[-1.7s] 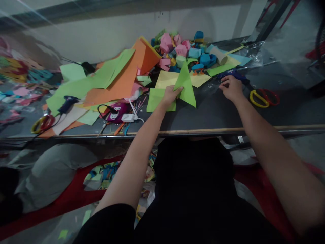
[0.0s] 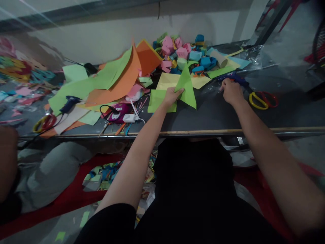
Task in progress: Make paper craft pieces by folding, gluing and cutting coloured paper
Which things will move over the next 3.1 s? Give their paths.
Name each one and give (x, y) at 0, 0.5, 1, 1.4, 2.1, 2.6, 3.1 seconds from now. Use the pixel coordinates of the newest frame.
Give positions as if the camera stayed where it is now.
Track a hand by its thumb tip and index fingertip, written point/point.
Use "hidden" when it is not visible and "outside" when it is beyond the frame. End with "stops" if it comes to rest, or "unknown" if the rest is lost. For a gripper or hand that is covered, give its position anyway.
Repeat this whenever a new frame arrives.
right hand: (221, 85)/(220, 88) (219, 83)/(216, 85) (216, 90)/(218, 88) (215, 90)/(217, 94) (218, 89)/(217, 87) (217, 87)/(216, 90) (215, 88)/(215, 91)

